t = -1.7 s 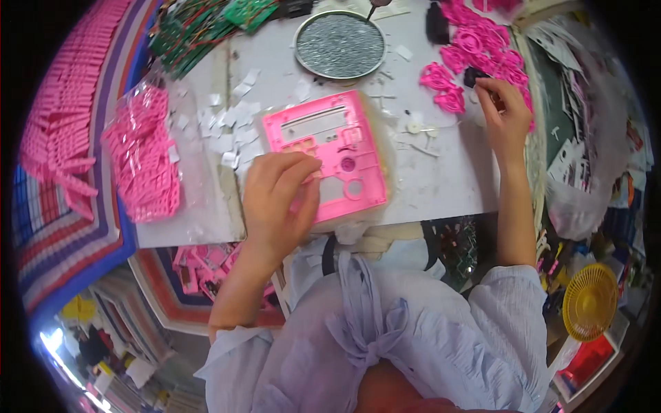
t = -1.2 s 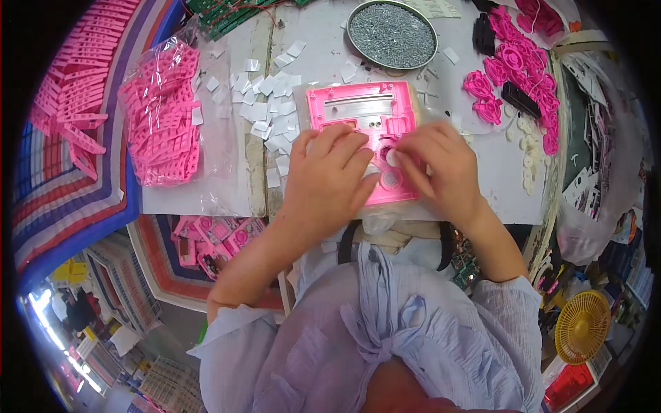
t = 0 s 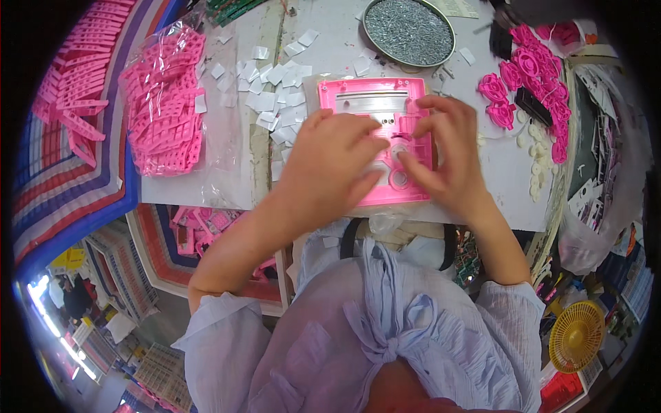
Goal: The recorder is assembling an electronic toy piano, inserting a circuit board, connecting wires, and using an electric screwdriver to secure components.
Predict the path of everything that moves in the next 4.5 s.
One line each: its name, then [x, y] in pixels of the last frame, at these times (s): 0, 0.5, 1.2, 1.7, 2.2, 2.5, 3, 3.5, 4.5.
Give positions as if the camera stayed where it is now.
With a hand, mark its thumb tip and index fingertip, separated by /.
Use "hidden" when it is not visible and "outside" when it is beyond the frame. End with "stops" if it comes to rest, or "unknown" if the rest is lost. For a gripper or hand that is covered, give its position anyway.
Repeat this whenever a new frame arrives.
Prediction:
grey electric screwdriver: [537, 10] [558, 45] [593, 214] [588, 191] [579, 174] [548, 150] [511, 109] [584, 108] hidden
left hand: [375, 164]/[380, 141] [406, 22]/[392, 22] [410, 190]/[416, 176] [396, 186]/[400, 161] [384, 185]/[398, 158] [380, 186]/[390, 163] [382, 181]/[394, 164] [180, 50]/[178, 51] [204, 134]/[224, 128]

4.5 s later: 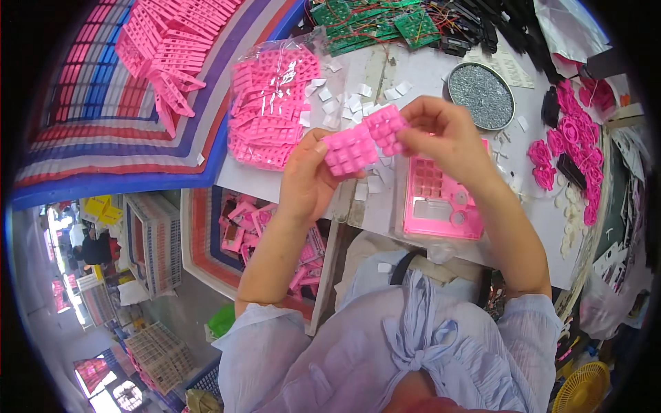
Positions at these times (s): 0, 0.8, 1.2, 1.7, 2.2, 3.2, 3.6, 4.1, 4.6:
pink button keypad: [386, 129] [411, 168] [424, 181] stops
pink button keypad: [350, 151] [386, 105] stops
green and brown wired circuit board: hidden hidden hidden hidden hidden outside [344, 2] [368, 6] [380, 1]
left hand: [319, 141]/[335, 141] [408, 203]/[417, 191] [399, 206]/[410, 191] [406, 206]/[413, 192] [404, 35]/[394, 44] outside/[396, 2] [358, 20]/[357, 23] [358, 16]/[366, 17] [371, 8]/[378, 16]
right hand: [399, 134]/[395, 124] [422, 165]/[418, 155] [435, 179]/[426, 159] [430, 217]/[432, 164] [412, 246]/[416, 177] [449, 175]/[452, 159] [457, 171]/[457, 157] [457, 126]/[454, 113] [425, 54]/[425, 52]

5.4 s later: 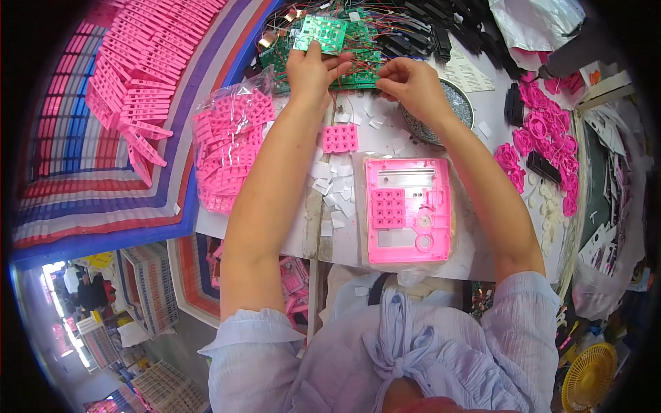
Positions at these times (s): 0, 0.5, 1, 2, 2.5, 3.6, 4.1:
green and brown wired circuit board: [321, 35] [336, 36] [337, 13] [361, 19] [356, 18] [376, 154] [336, 204]
left hand: [318, 39]/[321, 44] [331, 41]/[333, 46] [332, 19]/[341, 20] [351, 23]/[354, 26] [346, 23]/[355, 24] [340, 193]/[338, 161] [339, 232]/[353, 206]
right hand: [377, 82]/[379, 77] [394, 72]/[395, 66] [386, 107]/[380, 96] [393, 86]/[392, 76] [397, 72]/[396, 62] [394, 145]/[376, 128] [397, 178]/[387, 156]

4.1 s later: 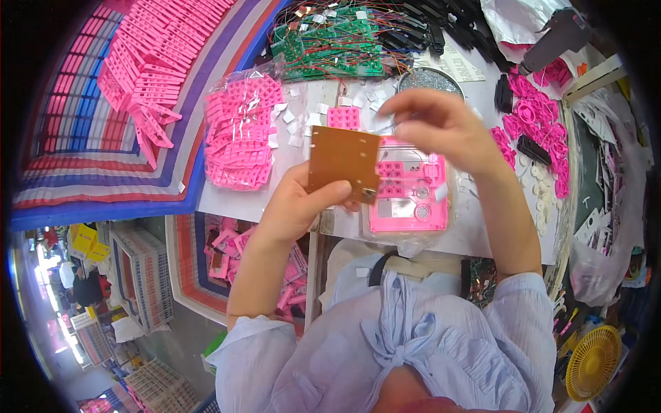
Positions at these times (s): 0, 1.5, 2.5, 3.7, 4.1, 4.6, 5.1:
green and brown wired circuit board: [344, 164] [343, 171] [407, 251] [396, 179] [394, 177] stops
left hand: [347, 187]/[359, 169] [354, 192]/[360, 176] [398, 273]/[410, 248] [366, 210]/[362, 196] [388, 230]/[392, 194] [383, 212]/[385, 192] [438, 95]/[433, 93]
right hand: [399, 138]/[390, 121] [420, 168]/[404, 168] [425, 249]/[411, 228] [397, 176]/[389, 148] [406, 209]/[403, 178] [402, 221]/[400, 186] [400, 219]/[399, 187]

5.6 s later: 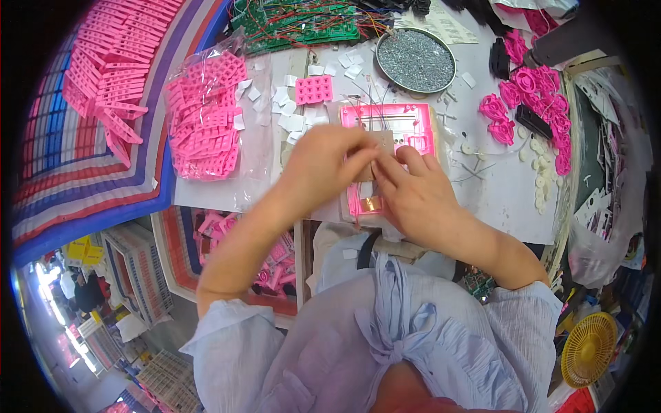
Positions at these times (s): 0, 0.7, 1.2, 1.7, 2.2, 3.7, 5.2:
grey electric screwdriver: [568, 41] [499, 72] [460, 135] [492, 128] [467, 149] [466, 88] [579, 175]
left hand: [372, 152]/[370, 145] [370, 178]/[372, 172] [377, 181]/[373, 171] [376, 184]/[377, 170] [367, 178]/[374, 168] [390, 200]/[385, 197] [415, 174]/[412, 167]
right hand: [389, 201]/[381, 169] [450, 94]/[428, 36] [389, 157]/[400, 129] [433, 139]/[439, 113] [387, 167]/[403, 140] [387, 115]/[396, 102] [537, 178]/[533, 135]

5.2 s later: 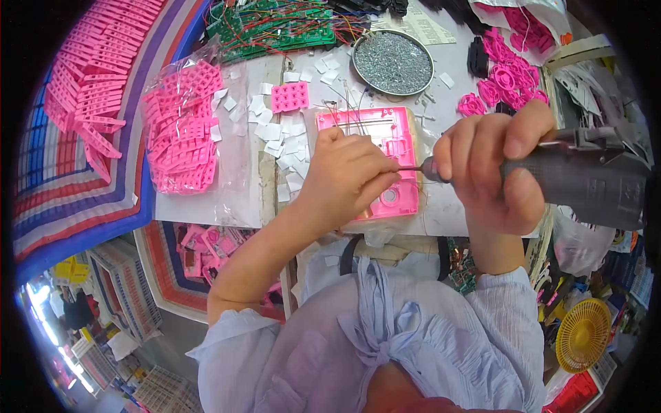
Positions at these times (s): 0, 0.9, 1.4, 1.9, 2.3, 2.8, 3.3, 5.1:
grey electric screwdriver: [563, 178] [536, 127] [486, 112] [462, 109] [440, 110] [448, 139] [401, 98] hidden
left hand: [394, 179]/[391, 172] [384, 53]/[381, 54] [370, 45]/[364, 49] [350, 184]/[351, 180] [356, 184]/[356, 177] [349, 177]/[341, 166] [316, 193]/[310, 187] [346, 188]/[347, 180]
right hand: [520, 183]/[515, 139] [470, 127]/[477, 103] [396, 127]/[406, 102] [370, 126]/[381, 115] [354, 129]/[371, 115] [363, 163]/[373, 125] [310, 135]/[332, 121] [367, 173]/[366, 170]

